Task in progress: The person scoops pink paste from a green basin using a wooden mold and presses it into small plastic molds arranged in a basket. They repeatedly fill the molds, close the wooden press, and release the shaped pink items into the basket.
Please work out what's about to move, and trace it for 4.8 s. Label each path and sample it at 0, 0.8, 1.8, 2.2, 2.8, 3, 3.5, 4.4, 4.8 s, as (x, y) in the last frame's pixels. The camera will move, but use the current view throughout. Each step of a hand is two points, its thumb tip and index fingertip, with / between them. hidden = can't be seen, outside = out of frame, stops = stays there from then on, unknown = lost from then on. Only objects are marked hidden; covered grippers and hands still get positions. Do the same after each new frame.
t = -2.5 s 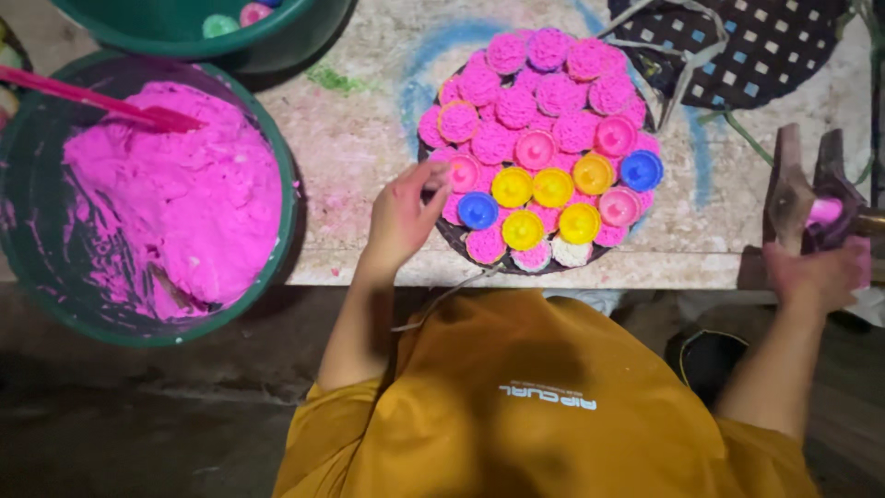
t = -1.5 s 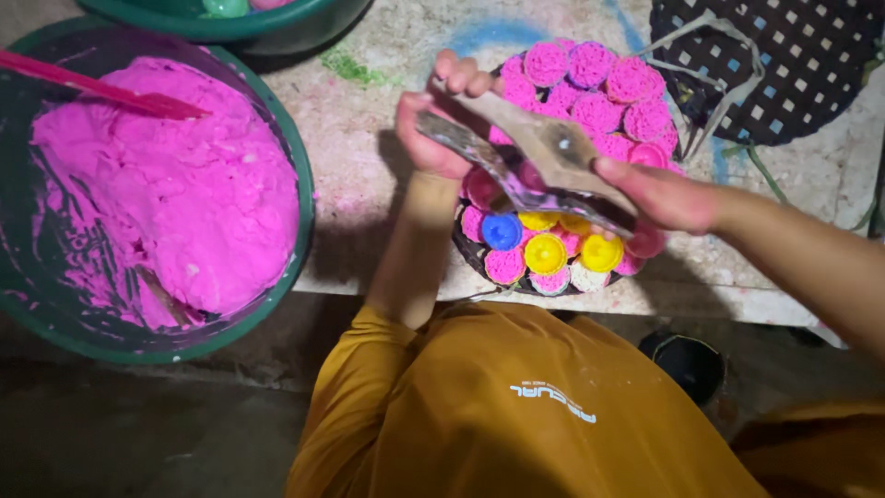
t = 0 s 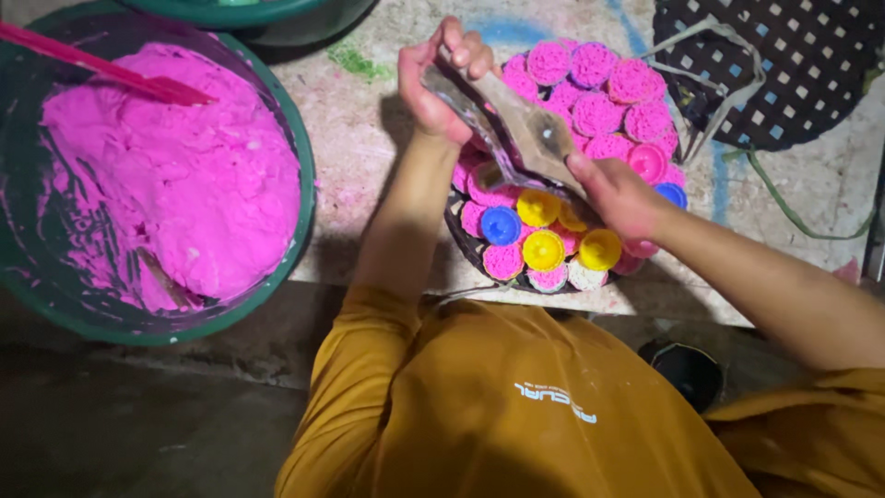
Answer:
wooden dough press with brass nozzle: (526, 142) (565, 129) (616, 140) (608, 140) (626, 135) (620, 127) (638, 132) (690, 132) (519, 483)
left hand: (430, 45)/(453, 53) (478, 158)/(479, 133) (506, 44)/(539, 74) (506, 36)/(536, 69) (516, 34)/(547, 65) (519, 28)/(550, 58) (546, 49)/(589, 71) (596, 192)/(635, 130) (518, 456)/(564, 410)
right hand: (581, 156)/(590, 192) (612, 156)/(595, 174) (662, 158)/(664, 190) (654, 160)/(656, 188) (668, 150)/(666, 177) (673, 147)/(672, 171) (695, 155)/(692, 191) (717, 222)/(709, 224) outside/(589, 409)

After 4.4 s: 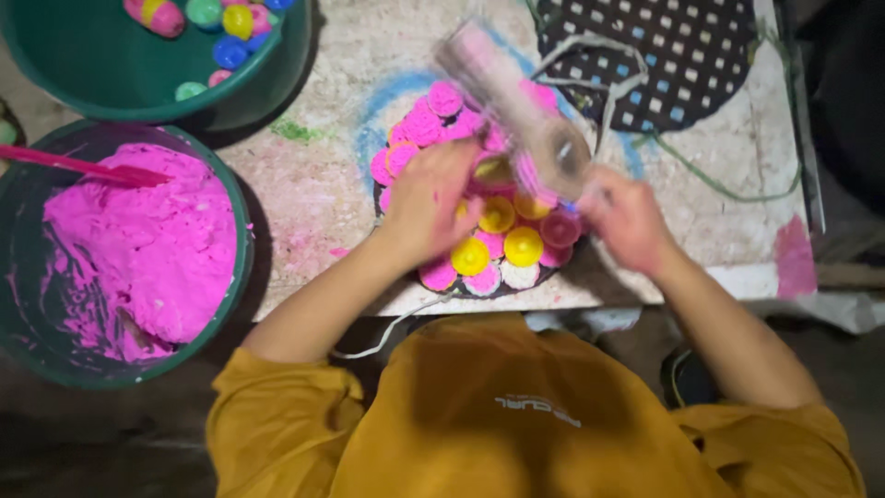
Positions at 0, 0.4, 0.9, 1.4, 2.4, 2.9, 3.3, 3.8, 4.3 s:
wooden dough press with brass nozzle: (539, 138) (383, 439) outside outside outside outside outside outside outside
long metal knife: (134, 326) (134, 326) (134, 326) hidden hidden (109, 294) (43, 271) (88, 285) (127, 297)
left hand: (472, 201)/(475, 144) (390, 420)/(422, 371) outside outside outside outside outside outside outside
right hand: (580, 205)/(586, 211) (422, 449)/(410, 352) outside/(244, 474) outside outside/(17, 261) (54, 331)/(46, 327) outside (84, 301)/(92, 293) (51, 313)/(51, 313)

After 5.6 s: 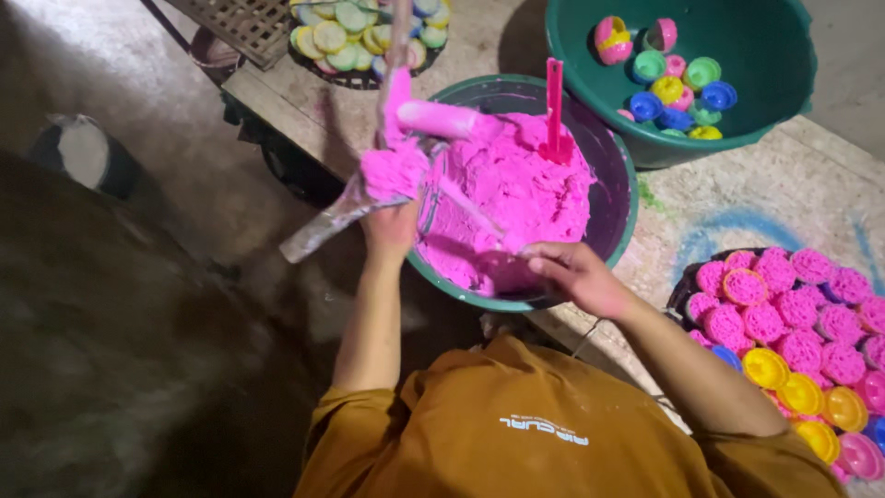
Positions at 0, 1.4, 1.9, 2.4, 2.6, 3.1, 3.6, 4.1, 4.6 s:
wooden dough press with brass nozzle: (394, 152) (402, 158) (406, 150) (428, 147) (369, 137) (402, 141) (405, 140) (412, 163) (427, 210)
long metal knife: (481, 219) (416, 130) (426, 124) (452, 127) (471, 195) (440, 225) (453, 204) (493, 199) (481, 227)
left hand: (423, 181)/(415, 157) (425, 191)/(419, 181) (429, 190)/(419, 177) (438, 188)/(426, 171) (406, 170)/(389, 162) (425, 154)/(358, 105) (421, 158)/(375, 107) (423, 172)/(399, 132) (453, 234)/(445, 192)
right hand: (528, 260)/(515, 264) (468, 202)/(473, 196) (476, 189)/(477, 219) (495, 182)/(500, 224) (511, 230)/(511, 249) (491, 261)/(475, 224) (494, 242)/(479, 208) (530, 224)/(507, 207) (553, 258)/(524, 222)

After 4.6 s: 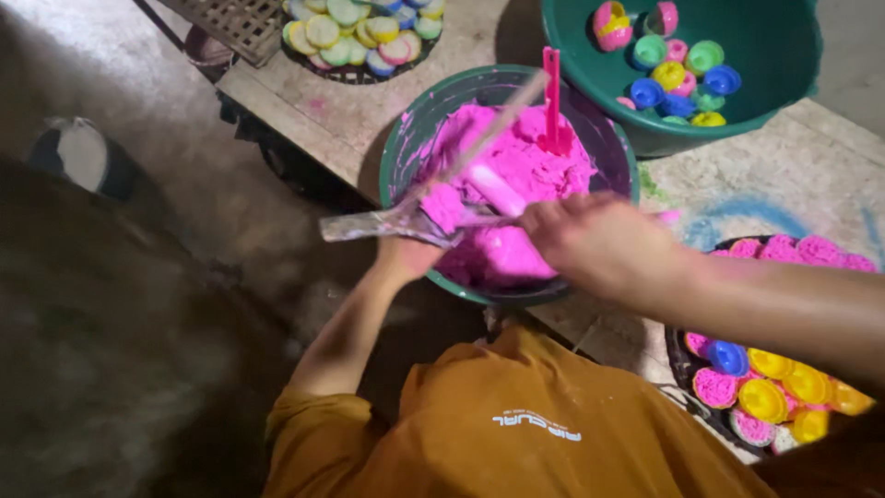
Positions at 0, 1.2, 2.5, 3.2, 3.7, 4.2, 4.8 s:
wooden dough press with brass nozzle: (436, 203) (414, 135) (677, 266) outside (882, 429) (851, 388) (826, 371)
long metal knife: (491, 220) (461, 234) (471, 236) stops
left hand: (462, 227)/(453, 184) (449, 161)/(400, 113) (607, 323)/(630, 300) outside (836, 304)/outside (769, 292)/(784, 287) (749, 274)/(767, 279)
right hand: (567, 252)/(536, 215) (517, 250)/(499, 214) (826, 227)/(774, 143) outside outside/(850, 482) outside/(871, 487) (882, 419)/(842, 443)

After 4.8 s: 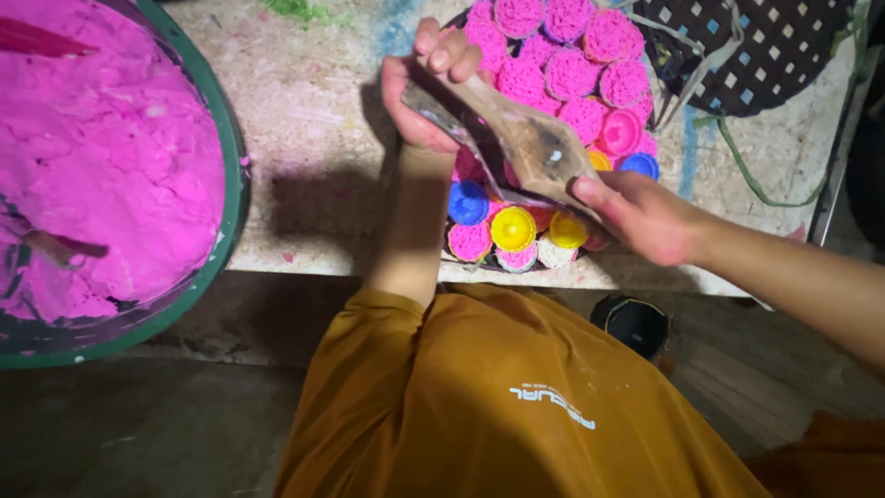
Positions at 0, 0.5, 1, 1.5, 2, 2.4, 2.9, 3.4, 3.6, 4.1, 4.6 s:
wooden dough press with brass nozzle: (526, 149) (529, 145) (555, 139) (575, 137) (661, 149) (630, 157) (498, 210) (436, 175) (429, 173) (443, 156) (450, 149)
left hand: (395, 65)/(422, 56) (406, 51)/(436, 38) (426, 38)/(452, 26) (478, 87)/(503, 137) (451, 205)/(462, 185) (443, 210)/(441, 206) (304, 108)/(386, 86) (270, 122)/(307, 126) (259, 115)/(298, 122) (282, 94)/(318, 106) (295, 79)/(332, 93)
right hand: (583, 182)/(574, 204) (588, 174)/(578, 198) (602, 166)/(599, 207) (637, 193)/(605, 215) (692, 230)/(616, 201) (665, 237)/(597, 205) (553, 202)/(540, 245) (484, 178)/(522, 204) (481, 179)/(506, 192) (498, 166)/(523, 184) (512, 160)/(526, 179)

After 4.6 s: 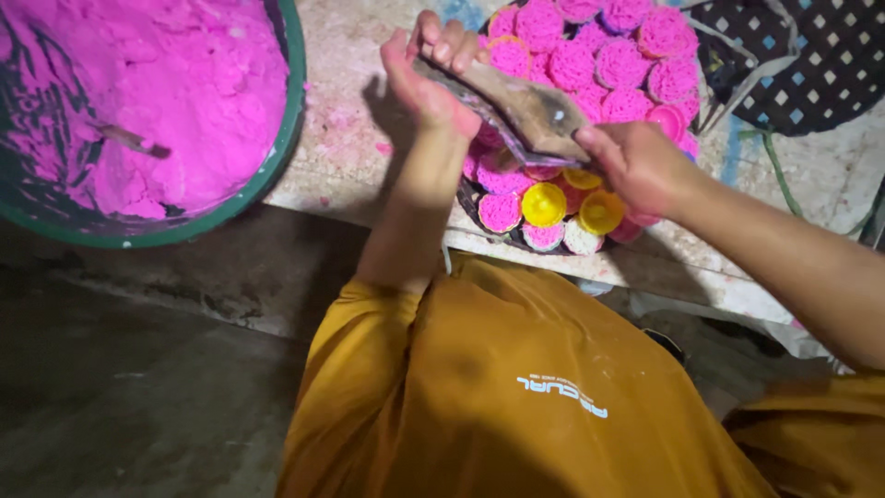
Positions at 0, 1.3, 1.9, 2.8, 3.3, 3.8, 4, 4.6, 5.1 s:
wooden dough press with brass nozzle: (528, 119) (493, 286) outside outside outside outside outside (11, 181) outside
long metal knife: (127, 140) (127, 140) (127, 140) (132, 108) (135, 89) (183, 191) (198, 179) hidden hidden
left hand: (402, 35)/(431, 52) (518, 272)/(540, 231) outside outside (11, 151)/outside outside outside (48, 180)/outside outside
right hand: (586, 135)/(591, 162) (587, 311)/(598, 256) outside/(553, 471) (55, 143)/(29, 100) (105, 110)/(61, 86) (182, 231)/(111, 194) (181, 209)/(152, 180) outside outside

